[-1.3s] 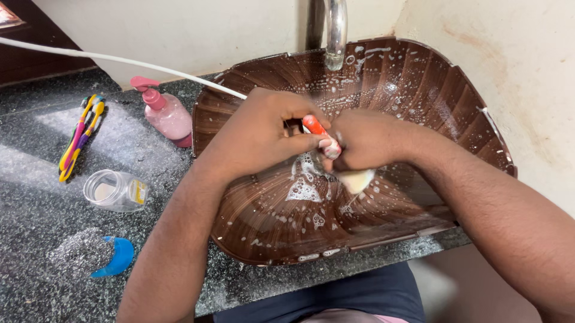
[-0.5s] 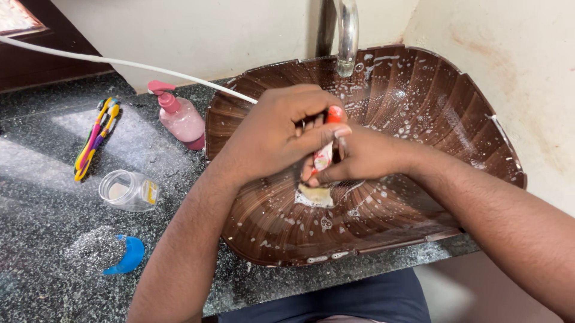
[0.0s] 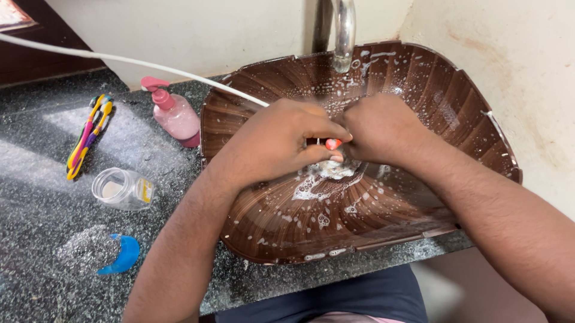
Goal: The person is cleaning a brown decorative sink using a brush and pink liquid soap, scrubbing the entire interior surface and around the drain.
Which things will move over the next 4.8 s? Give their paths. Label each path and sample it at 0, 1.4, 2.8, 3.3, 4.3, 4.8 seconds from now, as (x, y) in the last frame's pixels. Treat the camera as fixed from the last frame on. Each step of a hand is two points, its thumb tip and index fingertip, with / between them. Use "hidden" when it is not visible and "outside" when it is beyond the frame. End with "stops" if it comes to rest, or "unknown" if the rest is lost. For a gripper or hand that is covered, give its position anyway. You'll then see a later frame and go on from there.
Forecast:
red-handled paintbrush: (333, 146) (332, 130) (371, 117) (347, 136) (360, 163) (368, 171)
left hand: (335, 156)/(347, 137) (334, 125)/(337, 113) (338, 158)/(336, 131) (313, 176)/(319, 141) (326, 210)/(326, 181) (333, 220)/(337, 199)
right hand: (346, 146)/(354, 137) (327, 149)/(335, 136) (379, 103)/(373, 93) (350, 148)/(342, 140) (359, 181)/(353, 178) (361, 182)/(356, 182)

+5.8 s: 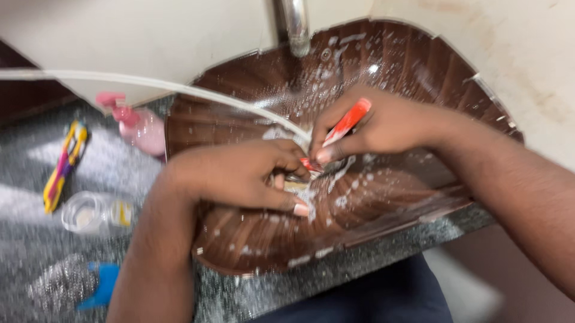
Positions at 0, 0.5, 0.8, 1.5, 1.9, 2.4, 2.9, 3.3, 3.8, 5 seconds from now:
red-handled paintbrush: (322, 149) (318, 138) (320, 151) (311, 148) (311, 150) (312, 150) (303, 128) (302, 118) (307, 122) (335, 118)
left hand: (296, 210)/(300, 177) (296, 198)/(290, 164) (305, 199)/(291, 186) (303, 197)/(303, 153) (298, 198)/(301, 154) (300, 200)/(295, 161) (299, 192)/(297, 154) (300, 188)/(295, 150) (303, 185)/(303, 136) (302, 191)/(302, 153)
right hand: (323, 161)/(315, 155) (318, 156)/(304, 147) (321, 172)/(312, 167) (313, 171)/(303, 155) (316, 179)/(302, 159) (319, 173)/(307, 157) (306, 140)/(297, 131) (306, 128)/(297, 115) (308, 137)/(298, 126) (323, 144)/(309, 142)

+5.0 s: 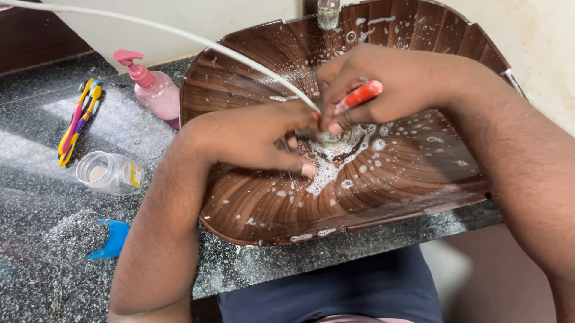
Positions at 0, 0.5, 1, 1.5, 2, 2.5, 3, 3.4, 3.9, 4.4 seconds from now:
red-handled paintbrush: (358, 99) outside (358, 98) (366, 80) (351, 106) (389, 63) (347, 122) (368, 96) (376, 117) (376, 63)
left hand: (314, 173)/(317, 133) (316, 171)/(326, 111) (312, 169)/(328, 122) (316, 171)/(323, 130) (316, 163)/(314, 116) (314, 168)/(314, 118) (310, 166)/(308, 124) (309, 167)/(310, 123) (307, 166)/(305, 124) (304, 158)/(306, 80)
right hand: (342, 126)/(327, 122) (338, 120)/(338, 113) (357, 118)/(353, 114) (364, 97)/(362, 85) (345, 125)/(344, 119) (373, 73)/(381, 62) (341, 145)/(347, 137) (356, 108)/(357, 100) (359, 126)/(371, 117) (368, 67)/(377, 56)

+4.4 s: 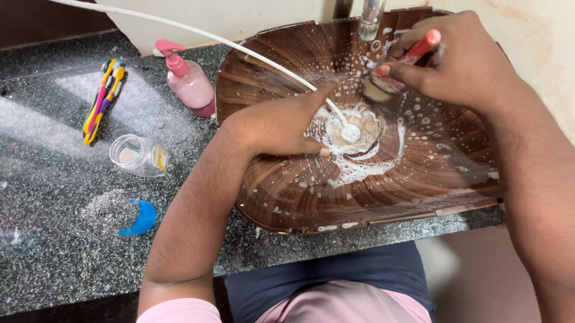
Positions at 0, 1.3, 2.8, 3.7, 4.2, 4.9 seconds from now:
red-handled paintbrush: (399, 68) (350, 123) (333, 92) (351, 147) (312, 109) (312, 108)
left hand: (324, 153)/(330, 78) (295, 118)/(323, 77) (325, 95)/(317, 82) (329, 161)/(336, 153) (300, 130)/(306, 99) (276, 106)/(272, 95)
right hand: (391, 72)/(400, 62) (360, 136)/(347, 130) (335, 99)/(335, 96) (363, 136)/(352, 145) (315, 129)/(306, 123) (317, 113)/(301, 108)

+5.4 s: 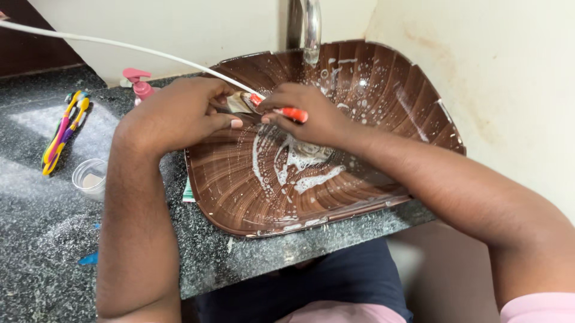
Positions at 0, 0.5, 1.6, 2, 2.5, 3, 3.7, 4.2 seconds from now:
red-handled paintbrush: (264, 105) (255, 120) (277, 128) (277, 106) (238, 115) (239, 116) (253, 149) (245, 101)
left hand: (239, 123)/(232, 97) (232, 127)/(229, 113) (254, 153)/(250, 133) (222, 119)/(230, 101) (206, 105)/(216, 95) (205, 116)/(211, 104) (211, 137)/(216, 114) (211, 106)/(217, 82)
right hand: (262, 122)/(261, 113) (262, 131)/(250, 124) (274, 131)/(286, 126) (287, 110)/(271, 102) (239, 127)/(233, 115) (252, 120)/(240, 113) (261, 137)/(249, 139) (251, 106)/(238, 93)

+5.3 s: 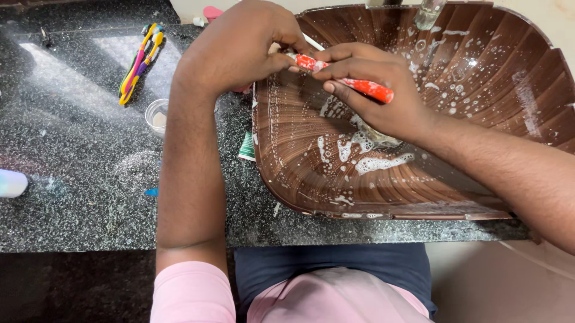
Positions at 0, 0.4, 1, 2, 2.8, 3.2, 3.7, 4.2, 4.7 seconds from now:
red-handled paintbrush: (323, 68) (327, 86) (330, 116) (332, 111) (322, 86) (337, 71) (328, 80) (354, 89) (414, 29)
left hand: (289, 59)/(296, 46) (296, 94)/(303, 77) (298, 129)/(301, 112) (320, 73)/(322, 50) (282, 42)/(280, 30) (280, 42)/(281, 31) (285, 61)/(294, 47) (296, 69)/(300, 50) (302, 52)/(309, 35)
right hand: (329, 88)/(322, 78) (352, 89)/(340, 85) (345, 109)/(335, 105) (349, 125)/(338, 117) (323, 105)/(315, 94) (343, 96)/(332, 74) (329, 96)/(321, 86) (361, 97)/(351, 94) (410, 28)/(401, 18)

